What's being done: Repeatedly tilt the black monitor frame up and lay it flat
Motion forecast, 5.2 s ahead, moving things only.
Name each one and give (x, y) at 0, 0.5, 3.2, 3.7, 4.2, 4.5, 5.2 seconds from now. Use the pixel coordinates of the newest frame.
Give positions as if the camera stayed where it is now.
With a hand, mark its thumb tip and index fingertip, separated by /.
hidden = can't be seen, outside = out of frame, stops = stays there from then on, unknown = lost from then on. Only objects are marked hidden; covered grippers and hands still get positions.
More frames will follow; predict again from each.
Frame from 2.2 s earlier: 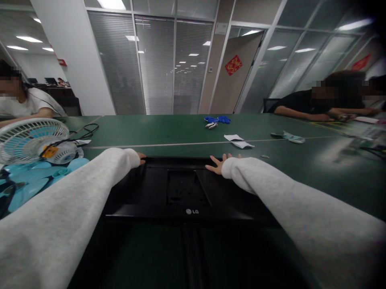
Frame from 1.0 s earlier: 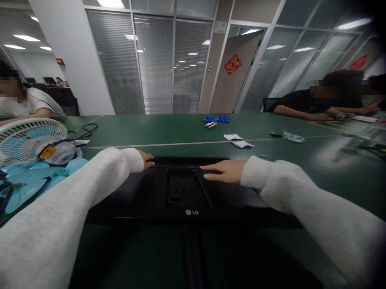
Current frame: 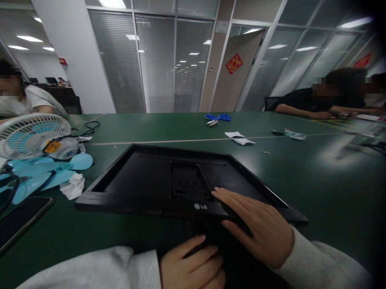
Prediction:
black LG monitor bezel frame: (187, 178) (187, 180) hidden hidden (315, 165) (315, 163) (268, 157)
black monitor back casing with stand: (188, 181) (188, 182) hidden hidden (309, 168) (310, 167) (263, 162)
left hand: (224, 282)/(226, 274) outside/(227, 269) outside/(217, 244) outside/(218, 243) outside/(219, 244) outside/(220, 246) outside/(222, 248)

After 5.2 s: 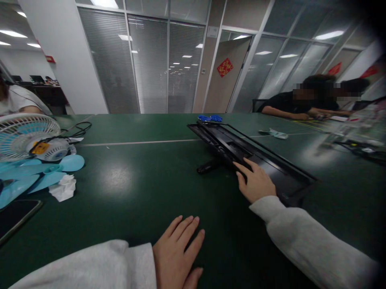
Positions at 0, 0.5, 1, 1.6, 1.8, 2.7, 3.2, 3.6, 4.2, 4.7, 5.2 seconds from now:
black LG monitor bezel frame: (250, 153) (206, 157) (191, 157) (186, 157) (184, 159) (185, 164) (177, 172) (182, 168) stops
black monitor back casing with stand: (246, 157) (200, 161) (186, 163) (182, 164) (180, 165) (180, 174) stops
left hand: (206, 277)/(208, 233) (209, 272)/(209, 241) (204, 249)/(207, 249) (207, 238)/(210, 236) (205, 235)/(210, 233) (212, 244)/(215, 239) (211, 245)/(214, 240) (210, 245)/(213, 240) (209, 246)/(212, 240) (210, 246)/(213, 240) (206, 233)/(214, 229)
right hand: (240, 172)/(236, 163) (211, 193)/(200, 177) (215, 194)/(199, 183) (221, 190)/(204, 182) (222, 191)/(204, 184) (219, 193)/(215, 173) (222, 191)/(221, 179) (228, 187)/(228, 176) (231, 187)/(229, 176) stops

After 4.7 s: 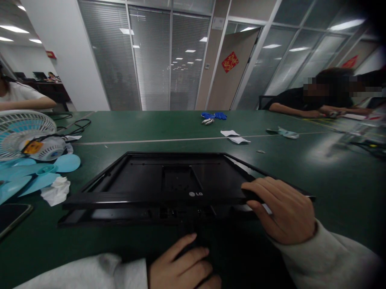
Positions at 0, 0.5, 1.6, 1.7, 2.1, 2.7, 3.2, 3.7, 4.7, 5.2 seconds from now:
black LG monitor bezel frame: (186, 177) (185, 178) (180, 180) (180, 180) (179, 184) (180, 187) (180, 186) (177, 185) (175, 184) (168, 184)
left hand: outside/(222, 278) (213, 277)/(224, 270) outside/(202, 225) outside/(202, 224) outside/(203, 226) outside/(203, 227) outside/(204, 228) outside/(205, 231) outside/(201, 232) outside/(198, 235)
right hand: (248, 200)/(242, 188) (247, 204)/(243, 188) (242, 205)/(238, 190) (242, 205)/(239, 191) (242, 209)/(239, 194) (223, 232)/(208, 209) (252, 207)/(250, 173) unknown

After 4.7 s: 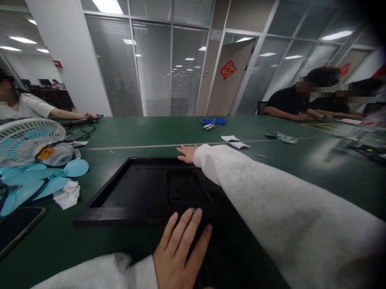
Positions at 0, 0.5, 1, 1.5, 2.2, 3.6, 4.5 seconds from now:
black LG monitor bezel frame: (185, 188) (181, 187) (181, 187) (181, 187) (181, 187) (186, 191) (247, 171)
black monitor back casing with stand: (185, 189) (185, 189) (185, 189) (185, 189) (185, 189) (186, 191) (243, 172)
left hand: outside/(212, 228) outside/(210, 231) outside/(207, 234) (201, 253)/(204, 237) (203, 254)/(205, 239) outside/(222, 257) outside/(219, 242)
right hand: (179, 161)/(179, 157) (138, 189)/(135, 170) (93, 201)/(91, 181) (128, 169)/(128, 162) (144, 165)/(144, 159) (211, 227)/(199, 204) (248, 191)/(248, 176)

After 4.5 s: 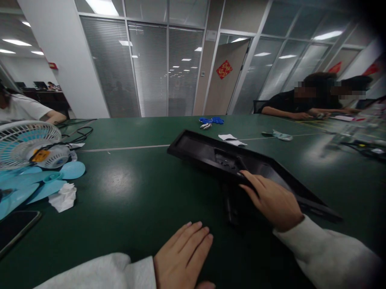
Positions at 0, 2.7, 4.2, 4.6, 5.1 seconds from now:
black LG monitor bezel frame: (241, 167) hidden (198, 176) stops
black monitor back casing with stand: (238, 169) hidden (192, 203) (190, 195) (190, 195)
left hand: outside/(213, 238) (212, 277)/(210, 237) outside/(237, 284) outside/(236, 282) outside/(234, 281)

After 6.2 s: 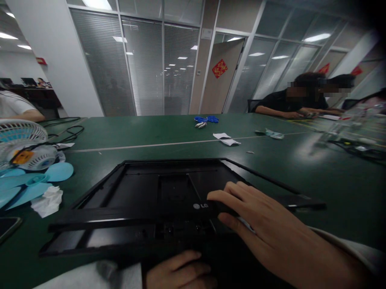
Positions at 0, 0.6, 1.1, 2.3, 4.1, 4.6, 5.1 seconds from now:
black LG monitor bezel frame: (184, 188) (183, 185) (173, 189) (173, 200) stops
right hand: (223, 215)/(210, 199) (223, 211)/(206, 194) (210, 220)/(194, 200) (199, 254)/(176, 219) (235, 184)/(227, 166) (234, 183)/(225, 167) (234, 183)/(225, 169)

